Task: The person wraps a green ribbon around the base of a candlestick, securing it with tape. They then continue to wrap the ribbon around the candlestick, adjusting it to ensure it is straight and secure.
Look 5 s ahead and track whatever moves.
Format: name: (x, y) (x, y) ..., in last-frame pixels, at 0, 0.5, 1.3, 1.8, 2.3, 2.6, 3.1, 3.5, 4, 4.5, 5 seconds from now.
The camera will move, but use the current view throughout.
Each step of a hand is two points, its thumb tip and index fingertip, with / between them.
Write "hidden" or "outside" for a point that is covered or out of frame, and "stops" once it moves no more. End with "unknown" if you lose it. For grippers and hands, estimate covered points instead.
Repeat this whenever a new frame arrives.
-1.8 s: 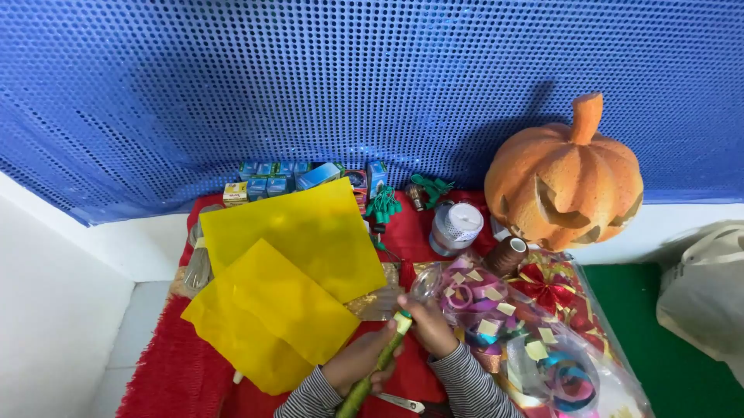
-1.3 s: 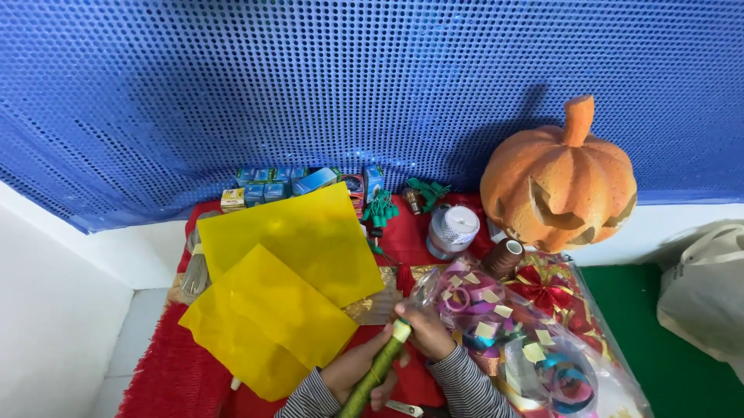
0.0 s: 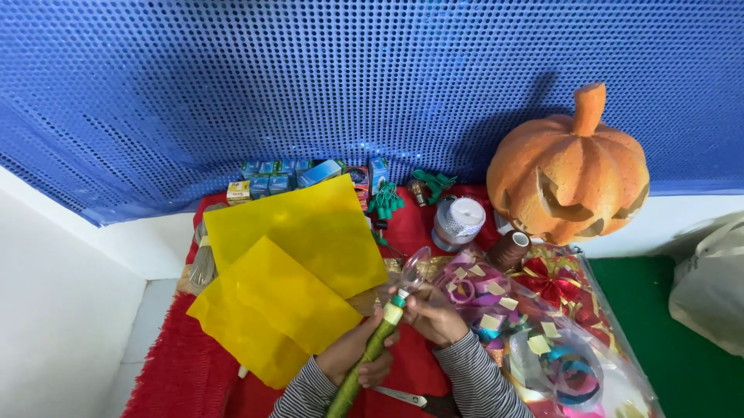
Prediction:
green glitter candlestick with clear bulb: (380, 338) (384, 343) (381, 339) (397, 321) (415, 301) (409, 290) (399, 290) (397, 287) (404, 290) (408, 296) (411, 299)
left hand: (382, 305)/(390, 347) (390, 312)/(392, 353) (393, 315)/(393, 348) (389, 313)/(411, 326) (407, 331)/(412, 314) (403, 328)/(405, 303) (400, 323)/(398, 298) (396, 323)/(398, 295) (398, 325)/(401, 299) (401, 329)/(404, 305) (402, 330)/(406, 308)
right hand: (408, 302)/(395, 291) (410, 308)/(394, 303) (403, 304)/(396, 298) (421, 275)/(413, 270) (450, 262)/(423, 251) (447, 269)/(426, 260) (446, 273)/(433, 247) (421, 270)/(409, 248) (416, 279)/(416, 259) (438, 275)/(426, 241) (436, 286)/(430, 253)

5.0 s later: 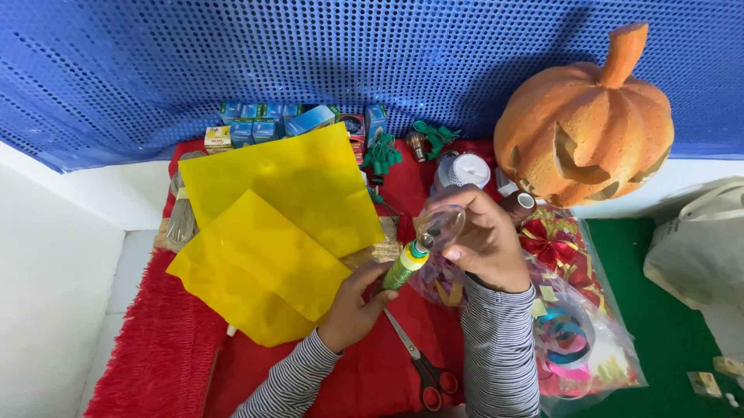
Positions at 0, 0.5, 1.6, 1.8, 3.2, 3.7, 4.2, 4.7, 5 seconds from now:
green glitter candlestick with clear bulb: (410, 259) (395, 246) (388, 236) (387, 235) (374, 227) (366, 224) (363, 229) (357, 231) (363, 234)
clear plastic bag of ribbons: (542, 304) (542, 304) (542, 304) (483, 314) (502, 304) (500, 305) stops
left hand: (398, 289)/(402, 267) (387, 282)/(389, 256) (387, 277)/(386, 250) (388, 277)/(383, 252) (384, 271)/(364, 244) (374, 270)/(365, 241) (356, 266)/(367, 242) (352, 266)/(366, 245) (357, 268)/(372, 249)
right hand: (443, 248)/(437, 210) (582, 230)/(570, 192) (596, 292)/(603, 280) (591, 315)/(587, 306) (573, 348)/(564, 361) (567, 340)/(557, 353) (563, 334)/(551, 348) (565, 357)/(565, 343) (534, 361)/(520, 343)

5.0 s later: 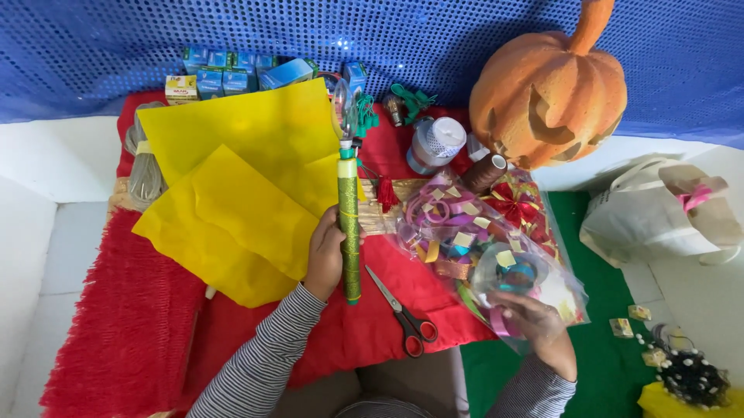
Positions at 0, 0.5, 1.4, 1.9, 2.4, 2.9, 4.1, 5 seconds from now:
green glitter candlestick with clear bulb: (348, 194) (357, 196) (362, 200) (364, 203) (373, 208) (374, 210) (373, 213) (407, 244)
green ribbon strip: (470, 301) (470, 301) (470, 301) (470, 301) (475, 296) (543, 278) (466, 283) (428, 290)
clear plastic bag of ribbons: (482, 252) (486, 252) (485, 252) (485, 253) (483, 253) (485, 253) (450, 250) (440, 257)
left hand: (343, 228)/(356, 210) (348, 230)/(362, 210) (352, 233)/(367, 214) (353, 235)/(369, 219) (360, 237)/(375, 218) (361, 239)/(377, 223) (389, 248)/(385, 228) (415, 284)/(413, 251)
right hand: (506, 309)/(492, 294) (484, 295)/(486, 272) (525, 303)/(518, 299) (488, 318)/(487, 303) (485, 317)/(486, 313) (583, 297)/(581, 298) (466, 296)/(472, 289) (470, 318)/(475, 296)

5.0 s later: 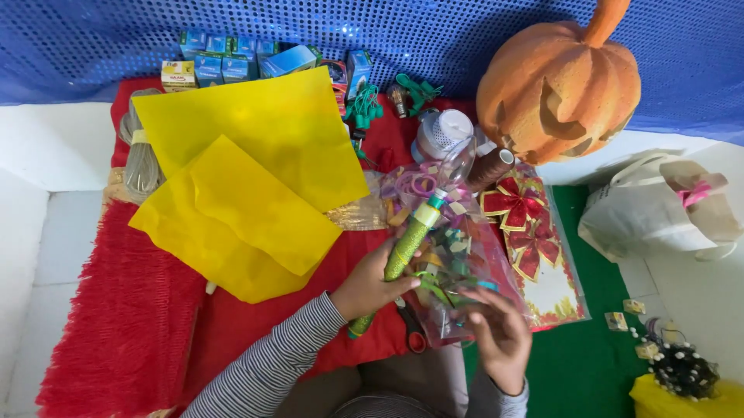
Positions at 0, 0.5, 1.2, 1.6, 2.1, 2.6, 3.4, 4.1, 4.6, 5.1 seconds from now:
green glitter candlestick with clear bulb: (410, 239) (409, 235) (411, 238) (411, 240) (408, 238) (395, 230) (290, 188) (297, 175) (305, 176) (306, 176)
green ribbon strip: (432, 287) (435, 294) (434, 295) (425, 296) (422, 296) (409, 292) (299, 304) (312, 272) (320, 271) (322, 270)
clear plastic bag of ribbons: (444, 253) (450, 251) (450, 251) (450, 251) (449, 249) (455, 246) (461, 245) (464, 248) (470, 251) (470, 250)
pink ribbon roll: hidden hidden (485, 365) (479, 310) (487, 303) (500, 288) hidden (565, 303) stops
left hand: (418, 281)/(416, 246) (417, 276)/(417, 247) (418, 279)/(416, 244) (417, 280)/(415, 249) (414, 276)/(413, 249) (404, 276)/(404, 258) (297, 249)/(305, 218) (329, 211)/(320, 192) (336, 211)/(327, 193) (337, 210)/(329, 192)
right hand: (474, 315)/(479, 293) (457, 364)/(468, 343) (477, 378)/(469, 386) (447, 319)/(466, 297) (465, 302)/(457, 303) (470, 269)/(467, 278) (478, 243)/(490, 236) (495, 295)/(517, 275) (501, 297)/(502, 282) (586, 335)/(578, 328)

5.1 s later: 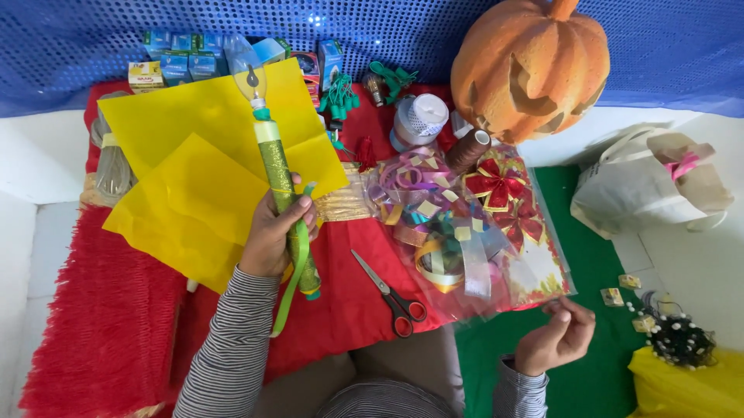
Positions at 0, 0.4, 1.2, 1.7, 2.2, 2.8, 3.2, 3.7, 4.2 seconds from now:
green glitter candlestick with clear bulb: (277, 168) (284, 172) (292, 180) (317, 188) (340, 205) (345, 208) (358, 222) (367, 233) (364, 237)
green ribbon strip: (299, 261) (301, 264) (321, 272) (327, 279) (330, 293) (390, 209) (393, 212) (397, 216) (396, 223)
clear plastic bag of ribbons: (445, 232) (444, 230) (492, 233) stops
left hand: (310, 200)/(302, 184) (315, 202)/(308, 187) (327, 206)/(320, 191) (349, 228)/(342, 207) (365, 232)/(360, 201) (336, 215)/(360, 206) (357, 233)/(362, 227) (375, 250)/(360, 237) (375, 252)/(369, 232)
right hand: (567, 309)/(560, 304) (470, 298)/(501, 274) (557, 279)/(565, 263) (382, 201)/(367, 181) (351, 213)/(355, 216) (412, 175)/(414, 179) (415, 177)/(405, 170) (415, 187)/(418, 184) (404, 193)/(406, 194)

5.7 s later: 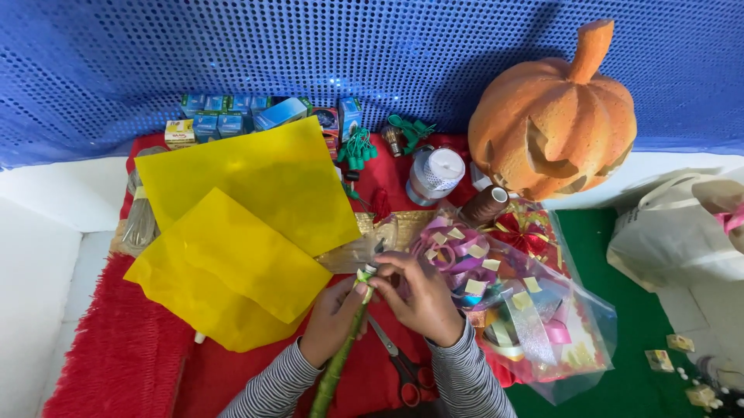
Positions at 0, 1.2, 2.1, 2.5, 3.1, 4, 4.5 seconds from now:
green glitter candlestick with clear bulb: (353, 322) (341, 317) (330, 313) (350, 315) stops
green ribbon strip: (365, 279) (367, 285) (372, 258) (367, 275) (364, 277) (359, 275) (359, 270)
left hand: (367, 285)/(377, 303) (362, 282)/(366, 282) (341, 271)/(344, 270) (350, 283)/(366, 278) (349, 279)/(363, 309) (327, 276)/(358, 316) (356, 279)/(363, 287)
right hand: (373, 284)/(377, 257) (368, 288)/(375, 258) (385, 266)/(383, 270) (385, 272)/(381, 278) (374, 275)/(372, 277) stops

